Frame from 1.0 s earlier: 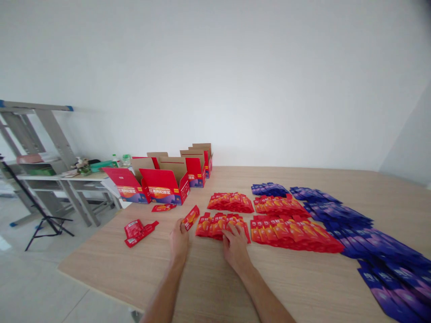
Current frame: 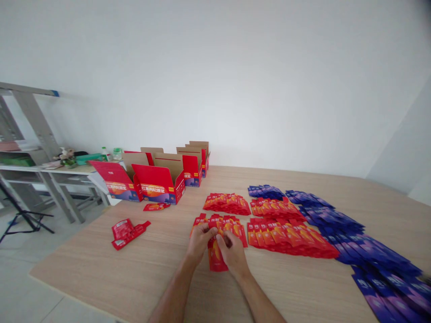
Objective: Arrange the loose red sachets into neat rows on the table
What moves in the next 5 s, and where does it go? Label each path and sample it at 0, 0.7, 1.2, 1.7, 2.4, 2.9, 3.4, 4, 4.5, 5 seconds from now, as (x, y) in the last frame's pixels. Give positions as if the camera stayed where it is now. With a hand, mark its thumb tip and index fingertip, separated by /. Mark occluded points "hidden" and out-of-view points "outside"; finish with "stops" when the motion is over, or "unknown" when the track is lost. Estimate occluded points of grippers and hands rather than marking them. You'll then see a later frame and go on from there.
red bottle-shaped sachet: (217, 254) (214, 257) (213, 257) (217, 257) (216, 229) (208, 226) (205, 225) hidden hidden hidden
left hand: (217, 228)/(218, 231) (216, 227)/(211, 237) (216, 228)/(211, 238) (217, 229)/(213, 240) (215, 236)/(210, 223) (202, 235)/(204, 221) (200, 236)/(203, 224) (197, 239)/(200, 224) (153, 243)/(152, 225) (140, 238)/(140, 229)
right hand: (218, 235)/(220, 244) (217, 235)/(219, 246) (216, 237)/(217, 247) (218, 236)/(219, 245) (224, 230)/(225, 225) (211, 237)/(208, 228) (209, 234)/(207, 229) (206, 238)/(202, 230) (165, 239)/(162, 233) (156, 243)/(153, 238)

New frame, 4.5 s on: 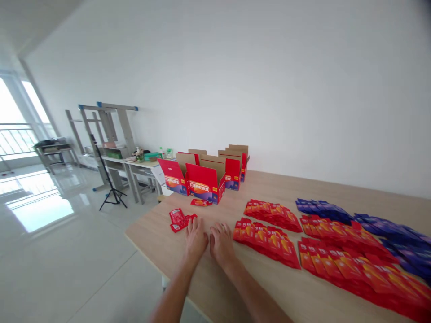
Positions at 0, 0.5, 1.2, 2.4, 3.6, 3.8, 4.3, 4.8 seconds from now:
red bottle-shaped sachet: (176, 215) (180, 216) (211, 229) (257, 259) (266, 247) (267, 242) (275, 240) (274, 241)
red bottle-shaped sachet: (183, 223) (184, 224) (218, 240) (218, 244) stops
left hand: (202, 235)/(202, 219) (192, 228)/(191, 220) (222, 246)/(225, 239) (253, 229)/(252, 230) (264, 231)/(258, 228) (266, 239)/(258, 228) (270, 246)/(273, 235) (271, 248)/(278, 246)
right hand: (214, 235)/(210, 229) (205, 236)/(202, 231) (232, 249)/(227, 239) (262, 246)/(260, 252) (273, 245)/(269, 251) (278, 243)/(276, 238) (280, 247)/(277, 237) (280, 252)/(276, 246)

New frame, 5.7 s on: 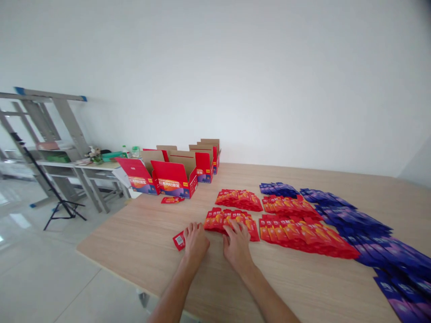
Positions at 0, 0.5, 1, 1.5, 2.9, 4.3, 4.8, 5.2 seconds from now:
red bottle-shaped sachet: (185, 238) (191, 224) (217, 229) (217, 229) (222, 223) (224, 219) (223, 221) hidden
left hand: (201, 236)/(203, 227) (192, 229)/(195, 227) (215, 220)/(216, 222) (216, 210)/(216, 217) (222, 230)/(219, 224) (218, 227)/(224, 220) (218, 227)/(222, 222) (197, 225)/(200, 217)
right hand: (228, 236)/(223, 227) (220, 237)/(213, 231) (223, 230)/(221, 236) (223, 231)/(223, 240) (229, 225)/(229, 220) (230, 228)/(227, 223) (228, 229)/(226, 222) (204, 228)/(200, 219)

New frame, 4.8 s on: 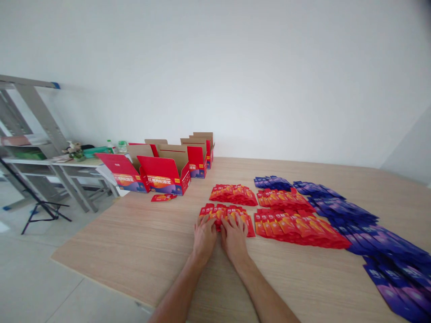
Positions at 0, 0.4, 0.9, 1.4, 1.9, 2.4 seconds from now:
red bottle-shaped sachet: (163, 197) (163, 197) (163, 197) (163, 200) (176, 220) (178, 225)
left hand: (212, 225)/(217, 219) (190, 224)/(194, 215) (167, 211)/(166, 201) (169, 208)/(168, 202) (172, 223)/(175, 220) (178, 231)/(179, 233)
right hand: (223, 226)/(221, 219) (198, 227)/(194, 217) (176, 215)/(174, 207) (179, 220)/(176, 210) (181, 235)/(177, 223) (192, 248)/(187, 237)

